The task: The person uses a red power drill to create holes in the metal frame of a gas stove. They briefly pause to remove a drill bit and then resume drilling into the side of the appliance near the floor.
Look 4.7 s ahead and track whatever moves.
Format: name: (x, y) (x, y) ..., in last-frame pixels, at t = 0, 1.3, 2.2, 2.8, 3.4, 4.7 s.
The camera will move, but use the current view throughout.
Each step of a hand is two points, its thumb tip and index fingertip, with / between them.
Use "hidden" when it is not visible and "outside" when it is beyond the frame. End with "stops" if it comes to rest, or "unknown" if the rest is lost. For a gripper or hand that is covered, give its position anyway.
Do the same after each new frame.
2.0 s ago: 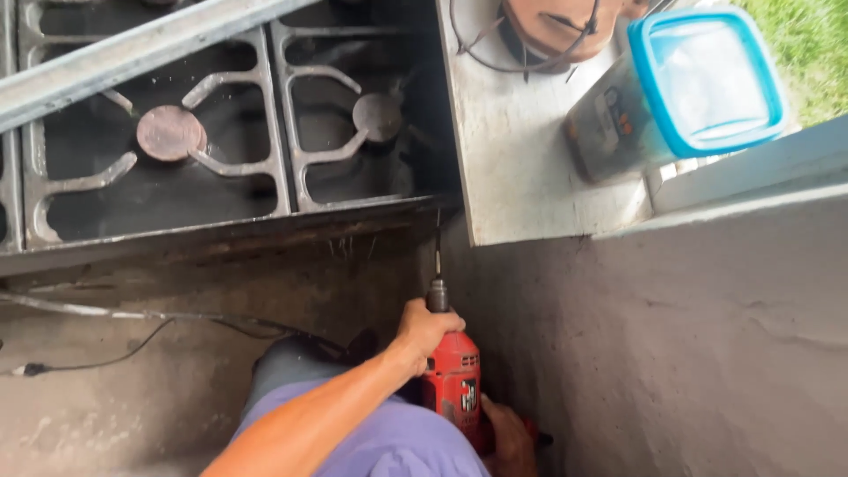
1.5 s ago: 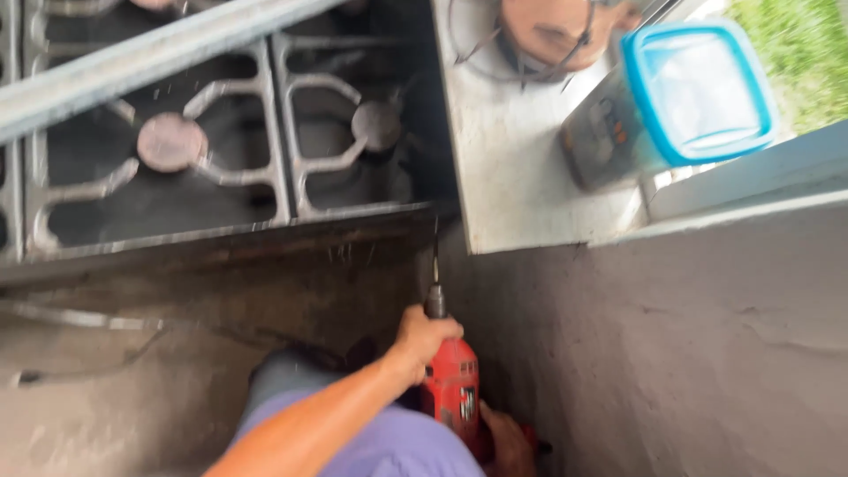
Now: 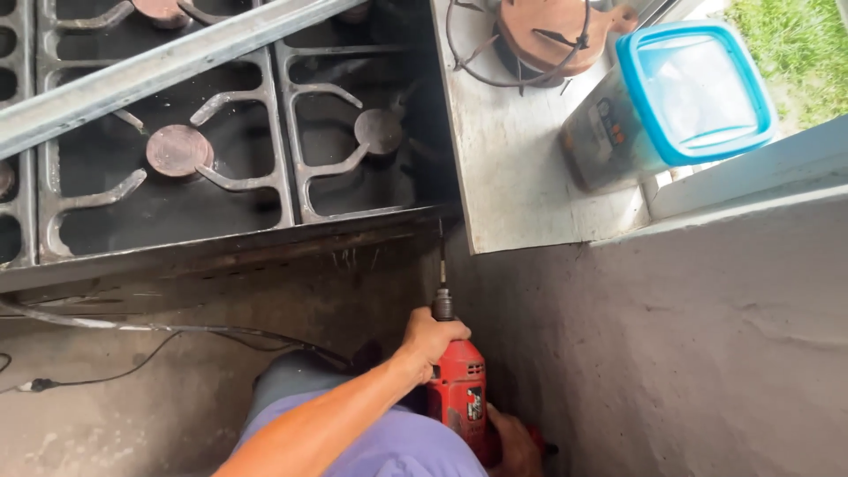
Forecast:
right hand: (464, 452)/(490, 403) (473, 446)/(491, 404) (466, 430)/(475, 395) (469, 453)/(485, 395) (470, 434)/(490, 404) (470, 449)/(488, 401)

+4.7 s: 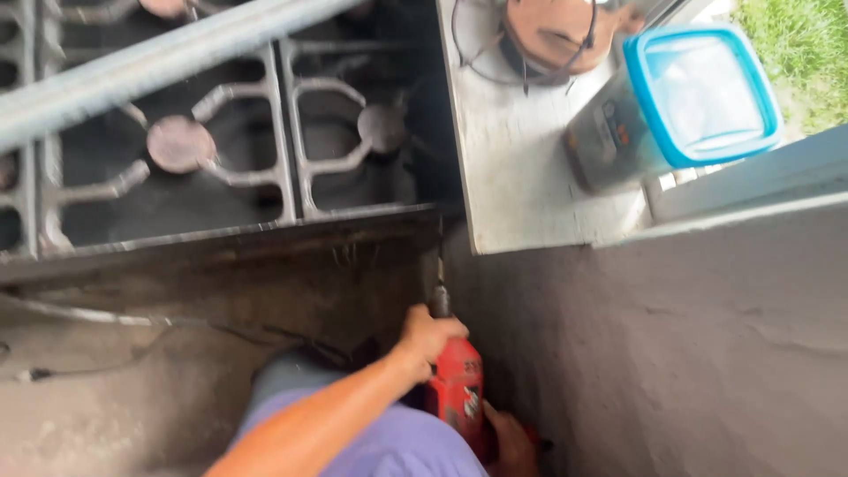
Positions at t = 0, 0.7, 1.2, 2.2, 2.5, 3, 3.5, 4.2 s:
right hand: (467, 448)/(486, 401) (466, 433)/(474, 396) (488, 407)/(471, 410) (488, 398)/(467, 404) (468, 420)/(471, 392) (472, 423)/(472, 393) (476, 428)/(477, 394) (469, 415)/(481, 395)

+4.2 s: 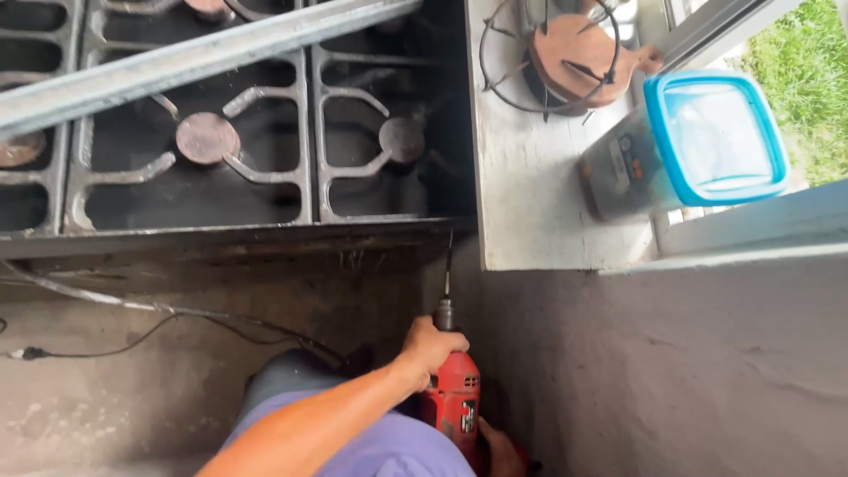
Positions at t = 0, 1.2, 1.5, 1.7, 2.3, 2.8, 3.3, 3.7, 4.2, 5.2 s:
right hand: (462, 434)/(476, 415) (459, 450)/(462, 412) (467, 440)/(462, 417) (460, 440)/(463, 410) (474, 418)/(454, 421) (453, 437)/(457, 420) (449, 430)/(456, 414) (456, 435)/(454, 421) (463, 443)/(468, 413) (457, 451)/(467, 414)

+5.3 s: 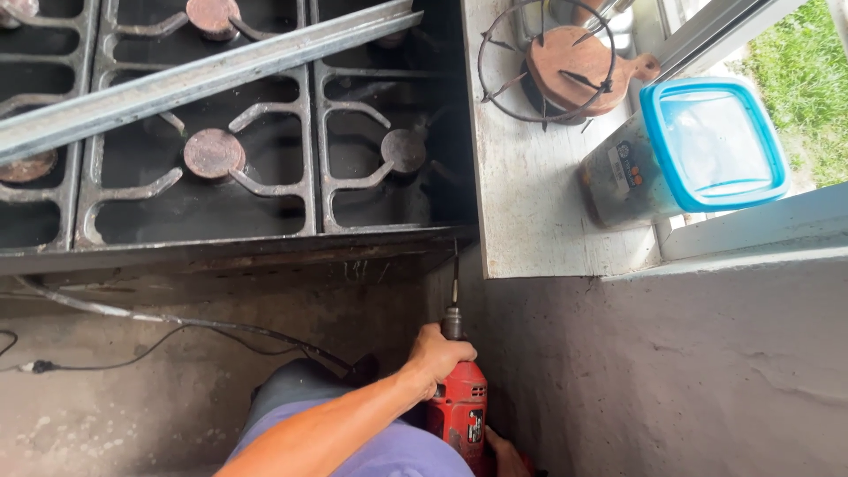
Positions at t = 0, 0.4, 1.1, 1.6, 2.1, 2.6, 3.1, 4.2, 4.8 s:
right hand: (465, 446)/(466, 418) (463, 450)/(486, 422) (458, 435)/(462, 419) (466, 447)/(478, 419) (479, 426)/(465, 421) (458, 436)/(472, 419) (470, 440)/(469, 413) (462, 442)/(478, 418) (451, 437)/(482, 408)

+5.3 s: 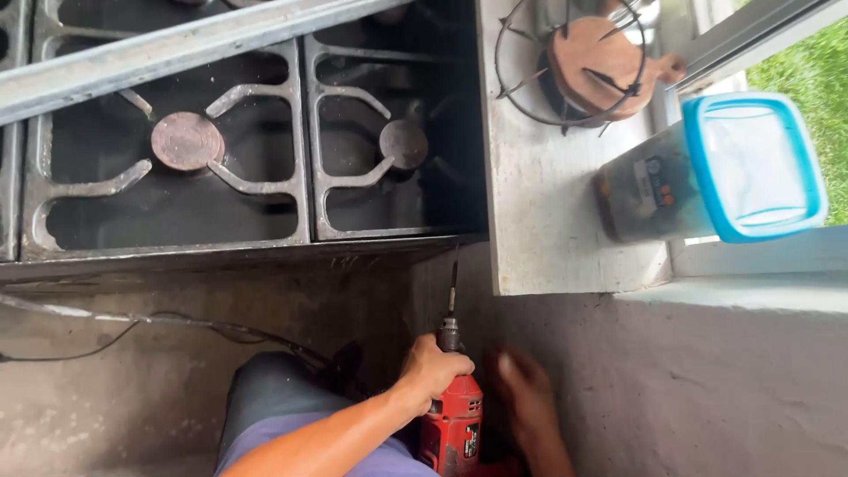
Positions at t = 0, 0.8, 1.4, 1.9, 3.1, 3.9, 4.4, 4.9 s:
red power drill: (452, 411) (437, 398) (452, 379) (455, 382) (379, 409) (350, 416) (403, 401) (390, 444)
small metal screw: (457, 252) (454, 259) hidden hidden (548, 220) (556, 223) stops
left hand: (465, 369)/(452, 364) (451, 368)/(448, 365) (460, 380)/(456, 371) (462, 387)/(455, 376) (397, 396)/(387, 388) (360, 380)/(357, 368) (400, 291)/(397, 268) (471, 217)/(463, 237)
right hand: (502, 361)/(500, 346) (472, 270)/(454, 265) (484, 289)/(459, 289) (471, 284)/(469, 277) (554, 232)/(551, 242) (437, 296)/(435, 287) (406, 433)/(421, 358) (390, 460)/(433, 416)

